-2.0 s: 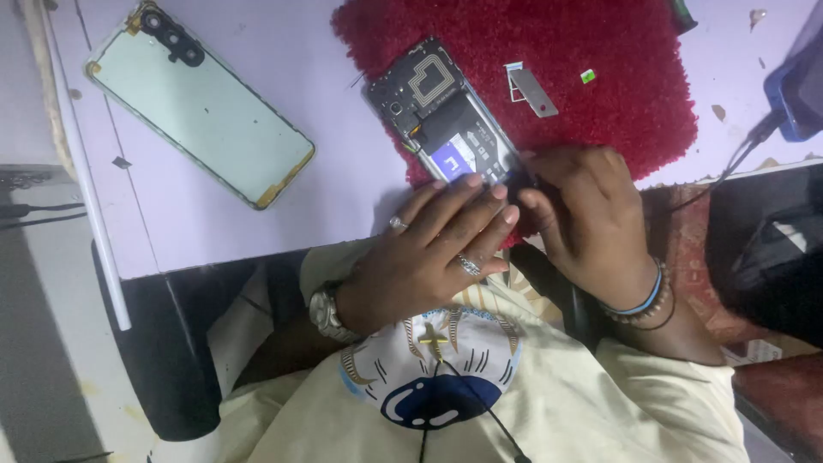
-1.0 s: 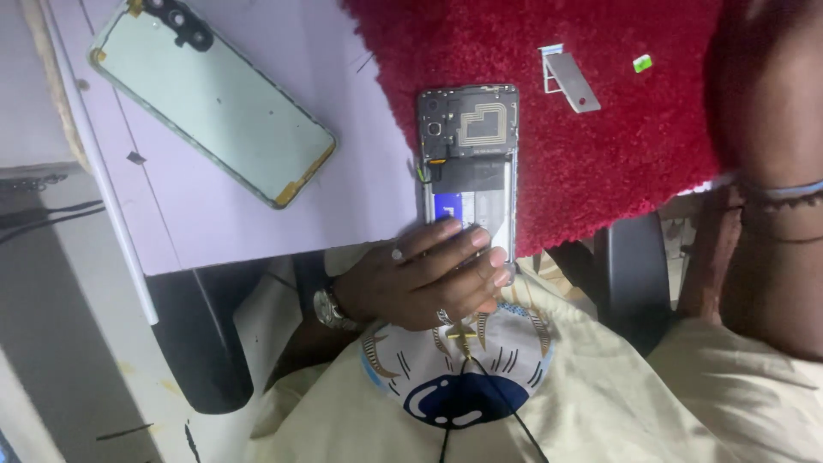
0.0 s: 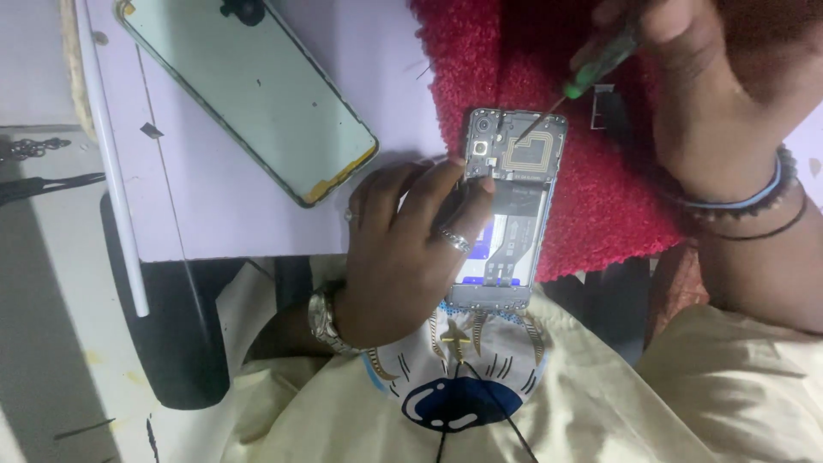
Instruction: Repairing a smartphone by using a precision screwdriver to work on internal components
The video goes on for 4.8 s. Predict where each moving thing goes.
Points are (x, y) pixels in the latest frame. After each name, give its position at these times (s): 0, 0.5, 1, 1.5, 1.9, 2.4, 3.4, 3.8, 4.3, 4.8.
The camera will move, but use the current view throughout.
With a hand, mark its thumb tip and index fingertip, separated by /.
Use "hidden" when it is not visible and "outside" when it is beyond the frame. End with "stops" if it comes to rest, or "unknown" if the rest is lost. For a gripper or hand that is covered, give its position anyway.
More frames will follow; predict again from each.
opened smartphone with exposed battery: (505, 208) (508, 205) (494, 183) (484, 168) (485, 185) (486, 187) (488, 191) (491, 195) (491, 196) (493, 203)
green precision screwdriver: (602, 64) (629, 60) (770, 96) (752, 170) outside (723, 78) (666, 121) (669, 129) (662, 129) (664, 123)
left hand: (482, 184)/(485, 184) (475, 384)/(513, 281) (527, 278)/(513, 256) (529, 269)/(530, 249) (522, 316)/(527, 289) (521, 333)/(515, 269) (516, 331)/(515, 271) (517, 331)/(515, 275) (518, 321)/(516, 273) (430, 251)/(353, 151)
right hand: outside (576, 90)/(699, 22) (778, 54)/(743, 107) (732, 175)/(778, 151) (764, 196)/outside (707, 70)/outside (597, 191)/(675, 86) (628, 144)/(650, 87) (679, 147)/(644, 82) (638, 139)/(646, 93)

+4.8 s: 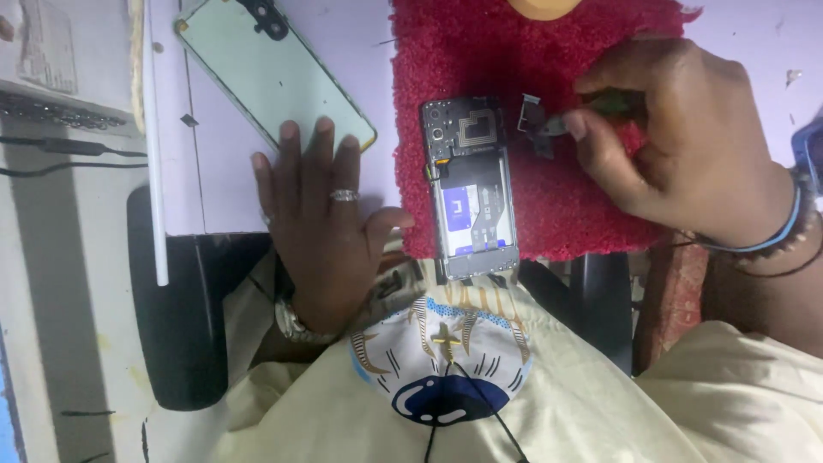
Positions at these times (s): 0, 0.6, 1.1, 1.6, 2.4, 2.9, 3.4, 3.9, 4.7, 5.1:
mint green phone back cover: (275, 82) (337, 128) stops
green precision screwdriver: (594, 111) (584, 101) (614, 98) (536, 110) (556, 93) (475, 95) (500, 94) (577, 101) (566, 108) (552, 127)
left hand: (415, 226)/(350, 139) (341, 254)/(347, 198) (388, 171)/(377, 148) (428, 160)/(420, 156) (397, 150)/(384, 138) (367, 147)/(360, 137) (390, 158)/(378, 162) (455, 217)/(443, 191) (505, 297)/(485, 228) (504, 295)/(486, 232)
right hand: (578, 126)/(581, 92) (585, 121)/(581, 74) (599, 105)/(627, 55) (523, 114)/(548, 71) (540, 94)/(578, 58) (465, 97)/(491, 51) (489, 104)/(522, 46) (564, 101)/(609, 58) (549, 116)/(579, 74) (513, 137)/(513, 102)

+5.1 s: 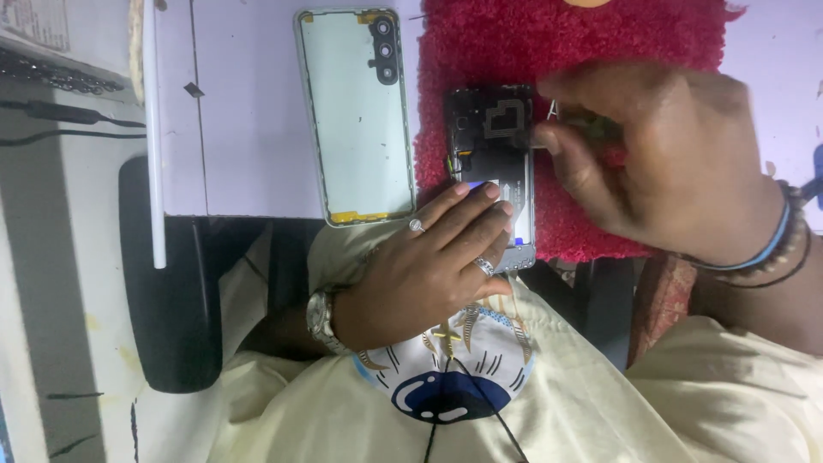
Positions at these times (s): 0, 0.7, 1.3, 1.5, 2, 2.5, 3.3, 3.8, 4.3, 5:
green precision screwdriver: (589, 126) (590, 122) (578, 120) (581, 114) (588, 107) (597, 98) (601, 98) (617, 96) (571, 54) (558, 60)
left hand: (517, 296)/(505, 231) (522, 290)/(503, 237) (517, 307)/(503, 232) (499, 272)/(493, 216) (444, 165)/(451, 141) (449, 164)/(456, 138) (464, 166)/(472, 134) (429, 143)/(433, 118) (444, 157)/(436, 141) (454, 158)/(451, 142)
right hand: (547, 134)/(547, 96) (526, 134)/(567, 128) (554, 135)/(546, 88) (542, 136)/(547, 88) (539, 142)/(566, 62) (545, 124)/(589, 56) (565, 105)/(596, 55) (613, 82)/(635, 44) outside/(593, 10) (586, 2)/(592, 15)

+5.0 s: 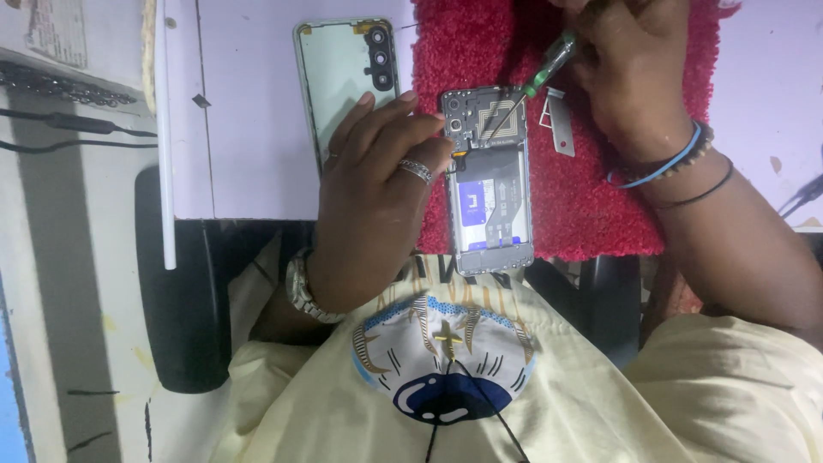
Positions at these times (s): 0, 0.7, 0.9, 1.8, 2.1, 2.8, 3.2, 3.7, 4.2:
green precision screwdriver: (552, 64) (550, 66) (554, 62) (563, 54) (572, 56) (516, 110) (493, 127) (502, 91) (372, 42)
small black flex cable: hidden hidden hidden hidden hidden (446, 161) (445, 161) (437, 141) (314, 101)
left hand: (449, 162)/(445, 146) (475, 160)/(470, 147) (480, 161)/(477, 146) (359, 130)/(360, 122) (387, 147)/(391, 139) (490, 224)/(483, 198) (488, 225)/(481, 198) (497, 242)/(475, 212) (508, 267)/(485, 248)
right hand: (576, 8)/(583, 20) (568, 2)/(580, 21) (586, 38)/(566, 6) outside (600, 4)/outside (476, 133)/(467, 134) (471, 152)/(470, 140) (456, 137)/(456, 131) (354, 64)/(360, 69)

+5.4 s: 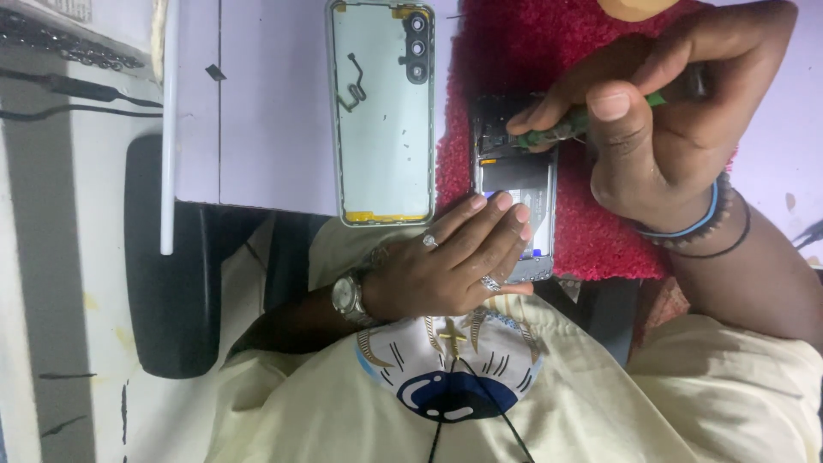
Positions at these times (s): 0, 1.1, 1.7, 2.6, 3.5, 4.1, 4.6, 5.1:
green precision screwdriver: (579, 123) (560, 148) (569, 118) (569, 113) (593, 118) (565, 161) (593, 107) (587, 113)
right hand: (610, 91)/(657, 80) (551, 160)/(541, 108) (543, 138)/(547, 98) (557, 123)/(557, 59) (601, 147)/(574, 39) (550, 170)/(536, 127) (540, 127)/(587, 79) (562, 142)/(591, 73)

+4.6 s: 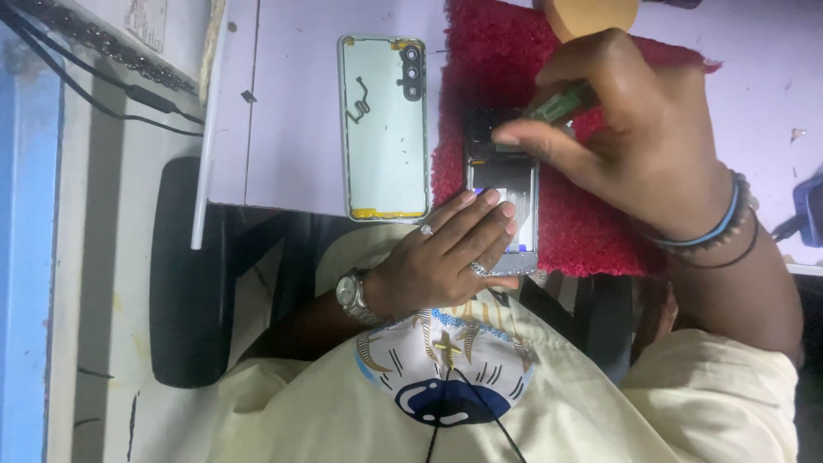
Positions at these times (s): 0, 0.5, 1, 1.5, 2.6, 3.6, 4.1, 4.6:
green precision screwdriver: (556, 107) (551, 112) (551, 120) (546, 129) (559, 111) (546, 108) (556, 94) (570, 86)
left hand: (528, 287)/(515, 223) (526, 287)/(514, 222) (524, 288)/(516, 221) (524, 288)/(516, 222) (522, 288)/(512, 223) (524, 298)/(514, 222) (437, 165)/(438, 145) (463, 162)/(460, 155)
right hand: (515, 126)/(549, 86) (534, 137)/(550, 80) (501, 152)/(538, 101) (532, 161)/(539, 107) (523, 150)/(555, 94) (523, 119)/(538, 89) (537, 141)/(556, 63) (541, 102)/(567, 61)

